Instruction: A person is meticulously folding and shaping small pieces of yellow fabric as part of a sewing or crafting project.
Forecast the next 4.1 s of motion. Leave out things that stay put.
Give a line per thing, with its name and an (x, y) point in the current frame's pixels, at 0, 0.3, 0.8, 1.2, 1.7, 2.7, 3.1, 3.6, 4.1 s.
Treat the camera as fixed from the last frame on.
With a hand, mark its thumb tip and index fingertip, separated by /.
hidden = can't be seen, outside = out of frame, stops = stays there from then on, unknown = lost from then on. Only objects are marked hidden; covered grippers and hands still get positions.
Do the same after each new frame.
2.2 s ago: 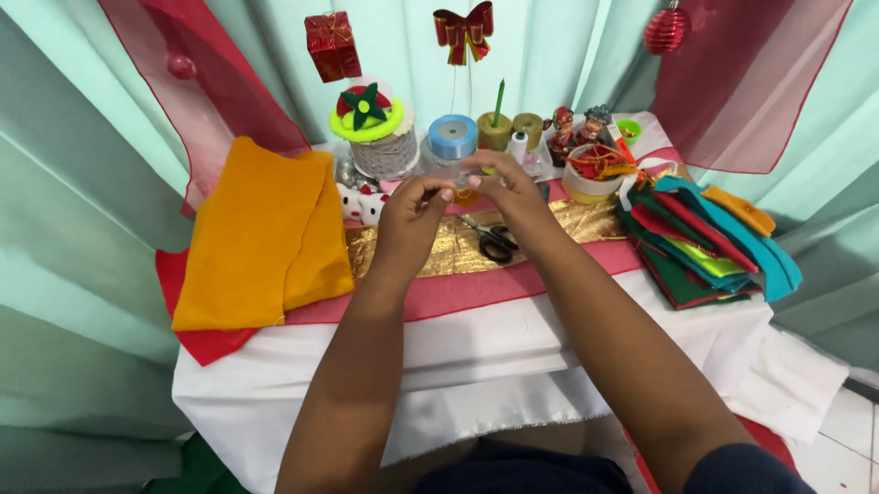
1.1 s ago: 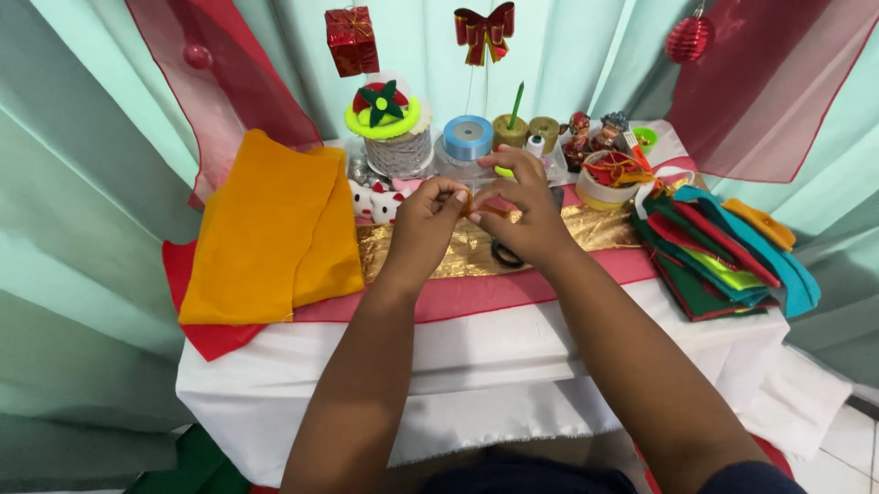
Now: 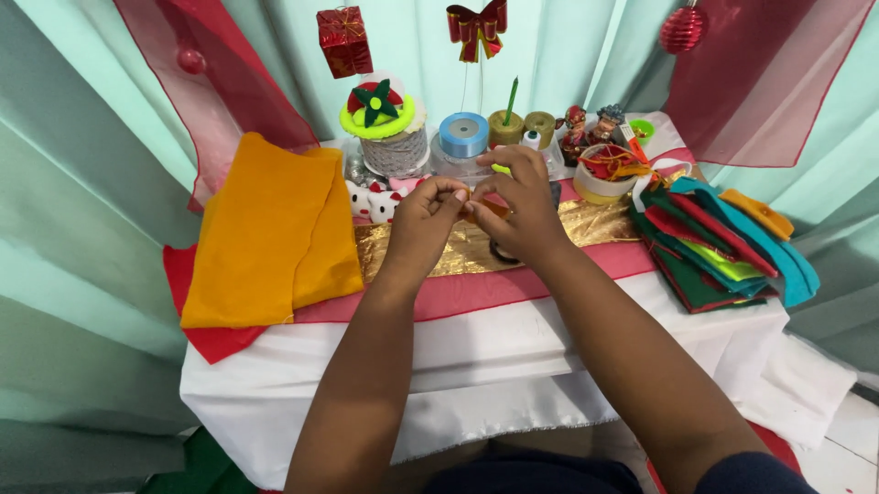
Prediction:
small yellow felt piece: (483, 207) (473, 201) (466, 199) (467, 198) (474, 218) (482, 209) (474, 199) (468, 198) (470, 205)
sewing needle with white thread: hidden hidden hidden hidden hidden hidden (479, 177) (470, 201) hidden
right hand: (466, 201)/(478, 198) (473, 189)/(484, 189) (470, 190)/(480, 192) (477, 185)/(485, 189) (475, 185)/(491, 184) (476, 195)/(477, 180) (510, 174)/(503, 167) (507, 185)/(497, 185) (489, 181)/(482, 175)

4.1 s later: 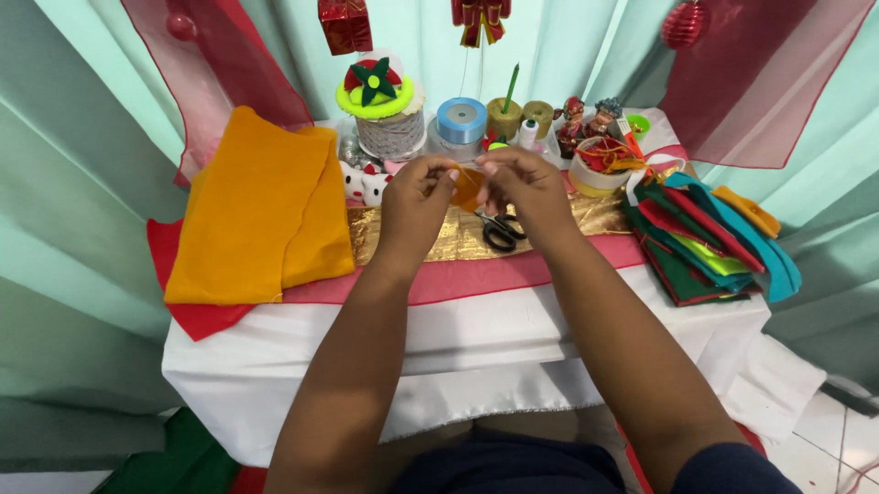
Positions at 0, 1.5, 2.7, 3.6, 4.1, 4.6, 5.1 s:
small yellow felt piece: (467, 189) (461, 188) (481, 199) (474, 193) (479, 204) (480, 211) (483, 221)
sewing needle with white thread: hidden hidden hidden (466, 185) (478, 176) (486, 173) (491, 178)
left hand: (452, 173)/(453, 166) (452, 174)/(455, 172) (464, 185)/(472, 181) (457, 175)/(462, 171) (461, 178)/(467, 174) (468, 186)/(475, 184) (475, 192)/(482, 191)
right hand: (488, 166)/(480, 160) (473, 177)/(465, 171) (489, 168)/(475, 173) (492, 169)/(479, 151) (497, 162)/(488, 166) (502, 157)/(497, 164) (501, 156)/(500, 171)

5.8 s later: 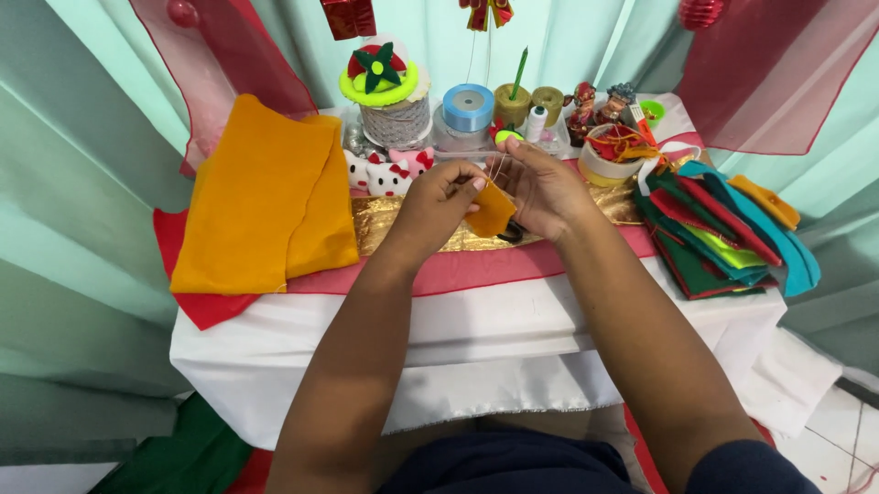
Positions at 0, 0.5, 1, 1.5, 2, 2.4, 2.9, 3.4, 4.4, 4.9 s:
small yellow felt piece: (490, 210) (498, 213) (482, 207) (480, 202) (484, 207) (490, 208) (482, 201) (487, 201) (487, 196) (490, 190)
sewing needle with white thread: (497, 169) (498, 167) (474, 153) (475, 155) hidden hidden hidden (490, 166) (522, 140) (531, 140)
left hand: (480, 182)/(488, 179) (480, 188)/(492, 177) (473, 174)/(480, 166) (469, 167)/(475, 164) (479, 177)/(480, 165) (477, 176)/(483, 159) (470, 169)/(475, 158) (475, 174)/(479, 162) (476, 176)/(486, 160) (479, 179)/(477, 175)
right hand: (509, 140)/(502, 148) (507, 141)/(500, 147) (474, 181)/(476, 171) (476, 172)/(485, 168) (487, 164)/(492, 163) (490, 158)/(494, 157) (482, 166)/(483, 164) (479, 166)/(482, 162) (540, 127)/(542, 122) (554, 118)/(542, 117)

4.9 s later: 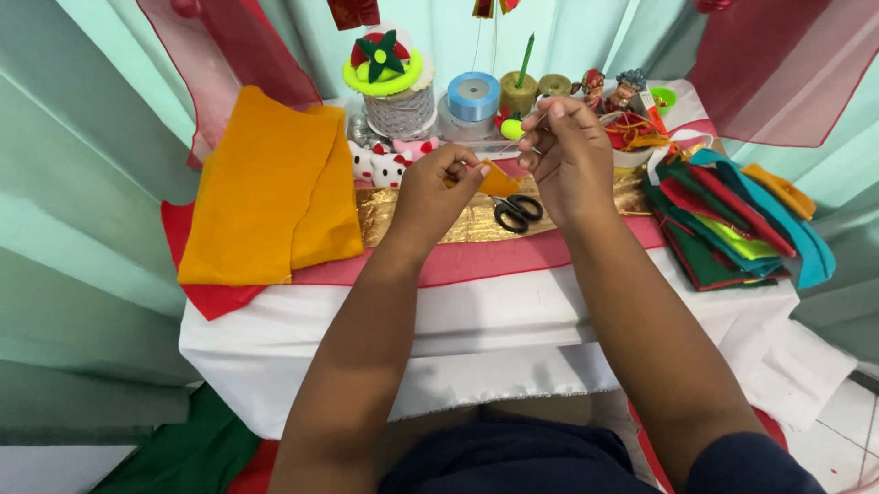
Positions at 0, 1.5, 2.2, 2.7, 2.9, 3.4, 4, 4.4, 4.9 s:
small yellow felt piece: (494, 180) (465, 181) (461, 145) (459, 129) (458, 123) (463, 120) (453, 117) (440, 115) (446, 113)
sewing needle with white thread: (536, 129) hidden hidden hidden hidden (477, 157) (479, 165) stops
left hand: (483, 169)/(481, 165) (478, 175)/(480, 170) (479, 171)/(475, 168) (474, 162)/(474, 157) (474, 160)/(475, 156) (468, 151)/(469, 145) (471, 153)/(470, 133) (455, 144)/(462, 133) (460, 145)/(466, 128)
right hand: (560, 106)/(548, 105) (487, 159)/(487, 155) (488, 164)/(490, 156) (494, 157)/(489, 143) (496, 150)/(491, 146) (478, 163)/(471, 149) (483, 166)/(478, 171) (473, 200)/(471, 206) (473, 212)/(474, 222)

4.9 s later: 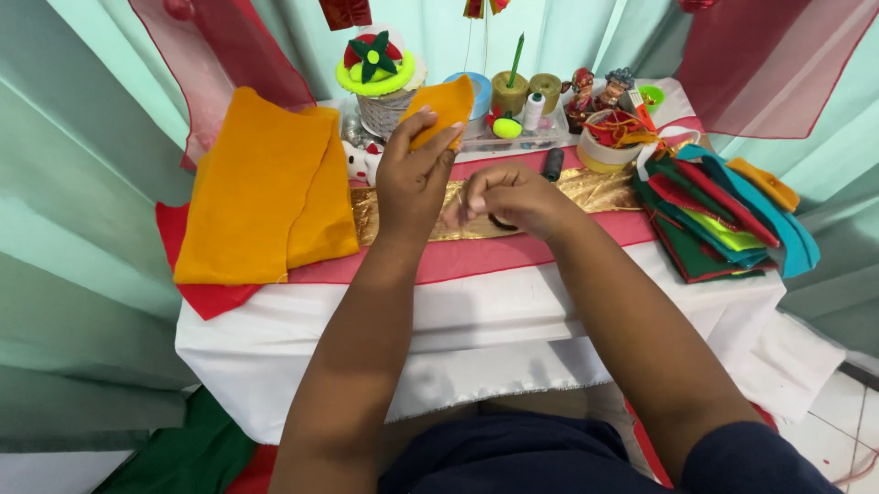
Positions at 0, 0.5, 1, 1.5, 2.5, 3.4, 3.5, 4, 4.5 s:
small yellow felt piece: (439, 111) (452, 120) (458, 130) (453, 123) (482, 170) (488, 200) (489, 203) (483, 175) (457, 178)
left hand: (453, 143)/(459, 126) (465, 151)/(475, 134) (471, 155)/(478, 141) (464, 151)/(471, 135) (478, 152)/(474, 136) (452, 157)/(452, 167) (468, 172)/(470, 180) (444, 143)/(454, 147) (422, 140)/(435, 138)
right hand: (467, 208)/(469, 218) (471, 162)/(477, 147) (480, 161)/(480, 160) (489, 174)/(490, 178) (487, 151)/(481, 149) (491, 165)/(483, 169) (491, 163)/(480, 169) (490, 157)/(489, 147) (507, 204)/(506, 191)

